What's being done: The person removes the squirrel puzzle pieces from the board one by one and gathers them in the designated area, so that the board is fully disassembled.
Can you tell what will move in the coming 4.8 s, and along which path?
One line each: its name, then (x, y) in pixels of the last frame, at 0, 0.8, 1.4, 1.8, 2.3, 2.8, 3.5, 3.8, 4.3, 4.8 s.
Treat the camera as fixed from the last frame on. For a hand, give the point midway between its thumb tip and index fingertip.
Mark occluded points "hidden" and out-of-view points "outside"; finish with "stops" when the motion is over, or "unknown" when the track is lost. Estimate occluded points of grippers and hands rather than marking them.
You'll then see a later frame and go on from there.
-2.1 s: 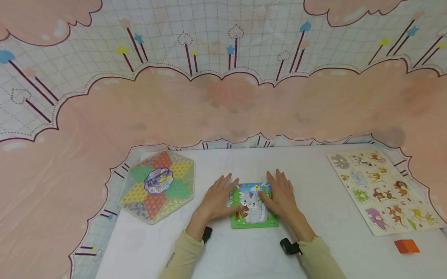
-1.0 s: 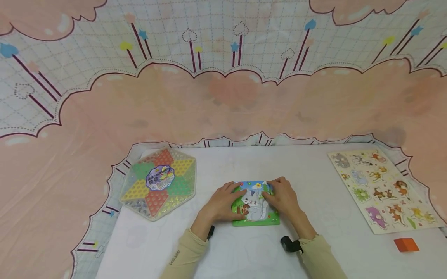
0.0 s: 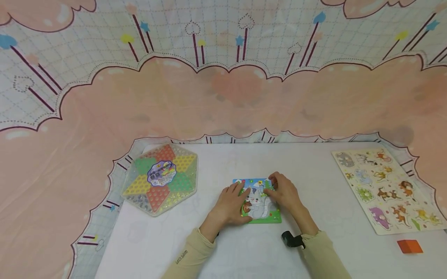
corner puzzle piece with sky and trees: (266, 184) (282, 174) (304, 169) (311, 168) (312, 168) stops
right hand: (262, 186) (281, 171) (304, 166) (311, 165) (313, 165) (313, 165) (312, 167) (313, 167) (312, 167) (295, 173)

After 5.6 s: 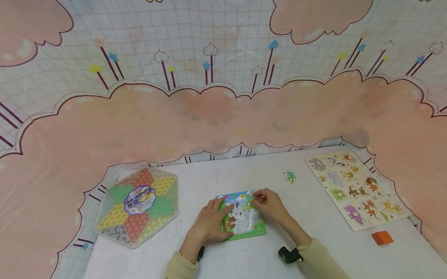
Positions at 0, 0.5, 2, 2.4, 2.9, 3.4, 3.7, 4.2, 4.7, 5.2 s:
edge puzzle piece with squirrel tail tip: (253, 212) (252, 210) (253, 211) (253, 206) (268, 194) (280, 190) (288, 188) (295, 187) stops
right hand: (248, 199) (245, 208) (249, 208) (252, 203) (266, 193) (280, 187) (287, 185) (294, 184) (294, 185) (292, 187)

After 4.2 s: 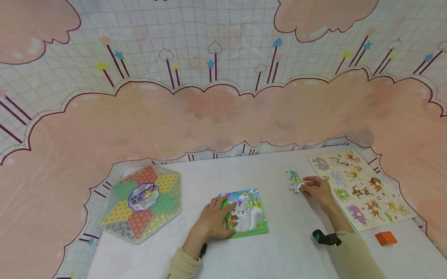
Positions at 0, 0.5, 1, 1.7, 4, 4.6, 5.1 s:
right hand: (297, 183) (297, 184) (295, 186) (294, 189) (264, 203) (258, 210) (254, 212)

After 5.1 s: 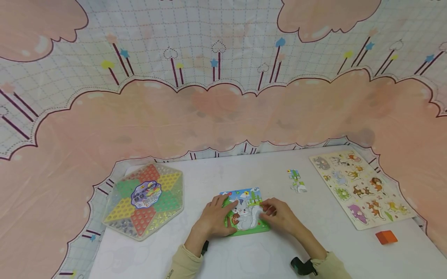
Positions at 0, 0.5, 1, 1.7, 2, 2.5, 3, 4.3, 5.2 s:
corner puzzle piece with grass and tail base: (260, 223) (260, 222) (260, 222) (261, 220) (260, 220) (260, 219) (258, 219) (265, 213) (286, 208)
right hand: (256, 211) (253, 216) (253, 219) (253, 218) (253, 219) (252, 217) (253, 215) (263, 207) (281, 202)

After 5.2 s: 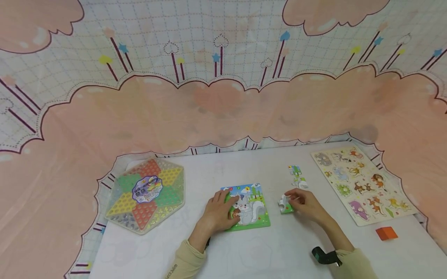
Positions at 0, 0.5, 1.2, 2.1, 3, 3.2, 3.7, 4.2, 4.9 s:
corner puzzle piece with grass and tail base: (286, 205) (294, 202) (304, 198) stops
right hand: (282, 198) (290, 197) (300, 194) (301, 191) (303, 191) (303, 192) (303, 191) (290, 188) (253, 192)

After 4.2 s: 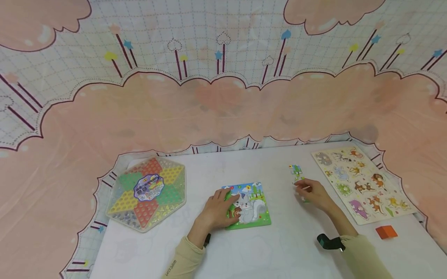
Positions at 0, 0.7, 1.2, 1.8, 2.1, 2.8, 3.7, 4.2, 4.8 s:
right hand: (291, 187) (254, 191) (245, 193) (244, 194) (244, 193) stops

